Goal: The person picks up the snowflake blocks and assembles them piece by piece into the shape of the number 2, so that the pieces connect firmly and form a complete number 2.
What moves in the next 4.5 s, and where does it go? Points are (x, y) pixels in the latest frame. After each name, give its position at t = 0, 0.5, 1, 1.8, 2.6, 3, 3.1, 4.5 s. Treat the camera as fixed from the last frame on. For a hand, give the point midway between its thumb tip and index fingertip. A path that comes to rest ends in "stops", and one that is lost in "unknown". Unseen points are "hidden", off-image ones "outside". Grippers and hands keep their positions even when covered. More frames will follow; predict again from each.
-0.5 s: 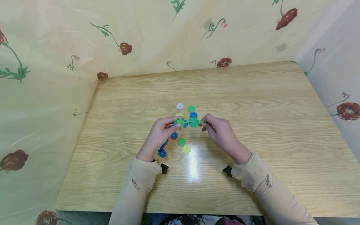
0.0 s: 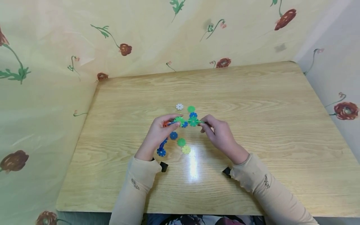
multicolored snowflake block assembly: (166, 125) (165, 124) (159, 125) (158, 125) (158, 125) (160, 126) stops
light green snowflake block: (179, 121) (178, 122) (173, 121) (172, 122) (172, 122) (173, 122) (174, 122) (176, 124)
light green snowflake block: (186, 121) (185, 121) (180, 120) (179, 121) (179, 121) (181, 121) (181, 121) (183, 124)
dark green snowflake block: (193, 121) (192, 122) (188, 119) (186, 121) (186, 119) (187, 120) (188, 120) (191, 124)
light green snowflake block: (200, 122) (199, 123) (195, 119) (194, 120) (193, 119) (195, 120) (196, 120) (198, 124)
blue snowflake block: (193, 115) (193, 115) (193, 115) (193, 115) (200, 118) (206, 121) (206, 122) (206, 125)
left hand: (187, 119) (184, 119) (179, 120) (178, 120) (178, 120) (180, 121) (180, 121) (183, 123)
right hand: (206, 124) (205, 125) (206, 118) (201, 117) (207, 118) (213, 122) (213, 122) (212, 127)

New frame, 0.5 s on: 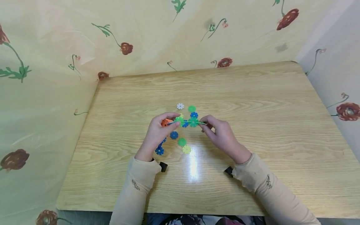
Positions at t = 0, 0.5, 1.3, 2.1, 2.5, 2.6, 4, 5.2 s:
blue snowflake block: (194, 115) (194, 115) (194, 115) (201, 118) (207, 121) (208, 122) (208, 125) (203, 127)
right hand: (206, 125) (208, 118) (202, 117) (208, 118) (214, 122) (214, 122) (213, 127) (208, 127)

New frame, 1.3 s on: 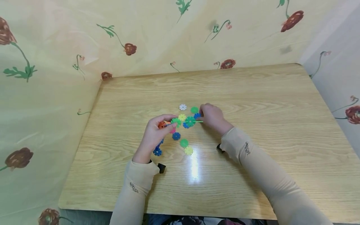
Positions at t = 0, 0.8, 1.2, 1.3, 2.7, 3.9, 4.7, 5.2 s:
multicolored snowflake block assembly: (162, 126) (162, 126) (164, 126) (164, 126) (166, 127) (169, 129) (165, 128) (163, 127)
blue snowflake block: (197, 116) (205, 119) (211, 122) (211, 123) (211, 126) (206, 127) (203, 123) (201, 123)
left hand: (182, 121) (182, 120) (184, 121) (184, 121) (187, 123) (191, 126) (188, 124) (187, 123)
right hand: (205, 118) (211, 119) (217, 123) (217, 124) (216, 128) (211, 129) (213, 123) (193, 138)

